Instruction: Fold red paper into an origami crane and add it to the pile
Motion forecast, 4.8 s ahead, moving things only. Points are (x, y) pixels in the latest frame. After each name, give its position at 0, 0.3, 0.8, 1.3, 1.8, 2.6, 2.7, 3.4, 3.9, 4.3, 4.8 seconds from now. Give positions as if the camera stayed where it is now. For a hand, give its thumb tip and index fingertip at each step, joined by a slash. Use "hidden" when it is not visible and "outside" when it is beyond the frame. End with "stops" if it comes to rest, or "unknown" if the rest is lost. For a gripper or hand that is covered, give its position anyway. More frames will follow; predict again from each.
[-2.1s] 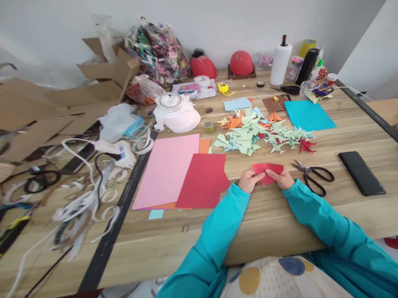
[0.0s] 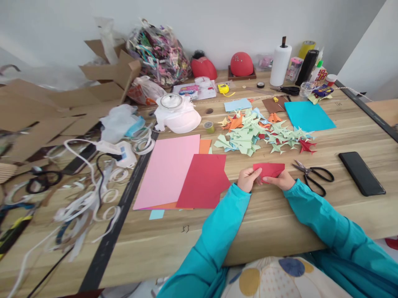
left hand: (263, 169)/(261, 178) (265, 171)/(262, 177) (269, 177)/(268, 178) (273, 179)/(270, 183) (272, 179)/(269, 182) (270, 176)/(268, 181) (270, 177)/(267, 183) (266, 174)/(262, 182) (266, 173)/(260, 181) (265, 170)/(260, 182) (257, 165)/(260, 182)
right hand: (264, 179)/(264, 181) (264, 179)/(265, 181) (267, 172)/(267, 179) (267, 170)/(270, 182) (273, 163)/(271, 181) (267, 170)/(268, 178) (267, 172)/(268, 180) (264, 176)/(266, 179) (263, 182)/(262, 180) stops

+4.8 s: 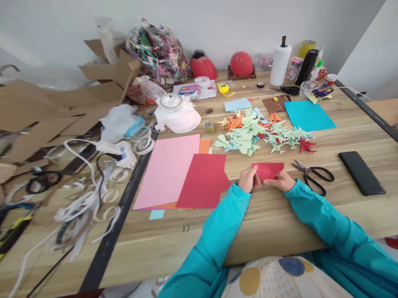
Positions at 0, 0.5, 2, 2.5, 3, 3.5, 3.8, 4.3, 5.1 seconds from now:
small red origami paper: (267, 171) (269, 170) (266, 166) (271, 162) (269, 163) (263, 165) (267, 168) (265, 173) (264, 169)
left hand: (257, 164)/(260, 182) (257, 165)/(258, 175) (270, 177)/(265, 182) (266, 175)/(258, 165) (261, 172)/(264, 170) (254, 165)/(252, 164) (259, 168)/(257, 166) (259, 168)/(258, 164) (260, 167)/(259, 163)
right hand: (264, 184)/(265, 184) (265, 181)/(267, 182) (267, 171)/(269, 179) (272, 163)/(270, 171) (271, 167)/(269, 180) (275, 162)/(273, 162) (268, 169)/(266, 165) (264, 176)/(264, 176) (267, 170)/(267, 169)

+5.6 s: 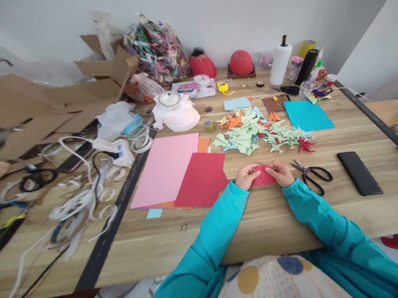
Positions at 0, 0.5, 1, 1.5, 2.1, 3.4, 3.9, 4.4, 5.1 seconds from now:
left hand: (262, 172)/(261, 166) (262, 170)/(262, 169) (263, 171)/(262, 174) (261, 168)/(259, 165) (267, 178)/(261, 163) (259, 169)/(260, 168) (259, 171)/(259, 163) (258, 170)/(258, 166) (262, 172)/(260, 166)
right hand: (265, 169)/(267, 171) (264, 172)/(265, 173) (263, 174)/(265, 177) (265, 171)/(265, 165) (264, 172)/(264, 172) (267, 168)/(264, 162) (267, 170)/(265, 165) (266, 171)/(265, 166) (265, 168)/(265, 169)

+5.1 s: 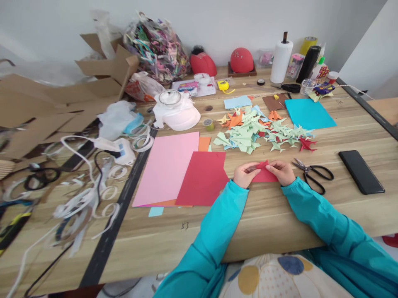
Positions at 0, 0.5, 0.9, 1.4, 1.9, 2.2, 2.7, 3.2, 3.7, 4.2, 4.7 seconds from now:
right hand: (266, 167)/(266, 168) (266, 168)/(267, 167) (266, 168)/(266, 167) (266, 168)/(267, 167) (269, 164)/(267, 166) (267, 165)/(265, 166) (265, 169)/(264, 168) (263, 172)/(263, 172) (265, 171)/(266, 172) (265, 173)/(269, 178) (265, 172)/(269, 176)

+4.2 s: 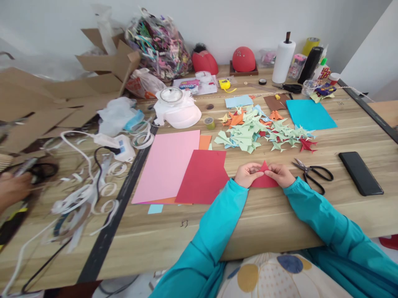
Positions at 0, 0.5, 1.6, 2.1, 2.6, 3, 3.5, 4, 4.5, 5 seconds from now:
small red origami paper: (264, 178) (265, 177) (265, 182) (264, 184) (266, 179) (267, 179) (263, 164) (266, 166) (268, 168) (270, 167)
left hand: (265, 174)/(263, 167) (267, 173)/(263, 166) (267, 173)/(264, 170) (261, 167)/(261, 176) (267, 172)/(263, 176) (265, 174)/(265, 175) (258, 165)/(256, 161) (260, 166)/(255, 163) (262, 168)/(258, 161) (267, 177)/(265, 163)
right hand: (265, 172)/(269, 177) (265, 172)/(270, 176) (264, 177)/(270, 182) (263, 179)/(269, 185) (266, 171)/(270, 178) (268, 171)/(272, 179) (267, 172)/(264, 167) (269, 168)/(267, 166) (268, 168)/(265, 167) (270, 166)/(267, 164)

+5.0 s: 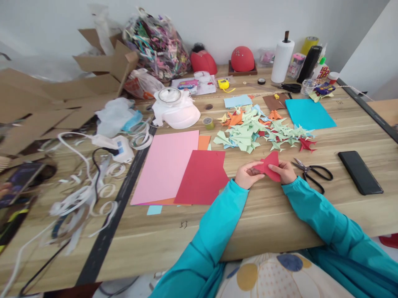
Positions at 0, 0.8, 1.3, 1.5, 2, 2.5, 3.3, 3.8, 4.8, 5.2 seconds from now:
left hand: (267, 177)/(265, 163) (262, 169)/(259, 161) (263, 169)/(261, 166) (264, 170)/(263, 167) (265, 171)/(262, 166) (266, 173)/(266, 170) (265, 171)/(264, 170) (266, 173)/(265, 173) stops
right hand: (269, 166)/(266, 164) (274, 161)/(272, 151) (266, 171)/(268, 167) (266, 169)/(268, 170) (266, 171)/(266, 161) (266, 173)/(266, 171) (265, 175)/(265, 167) (266, 173)/(266, 174) (265, 173)/(267, 176) (271, 163)/(266, 175)

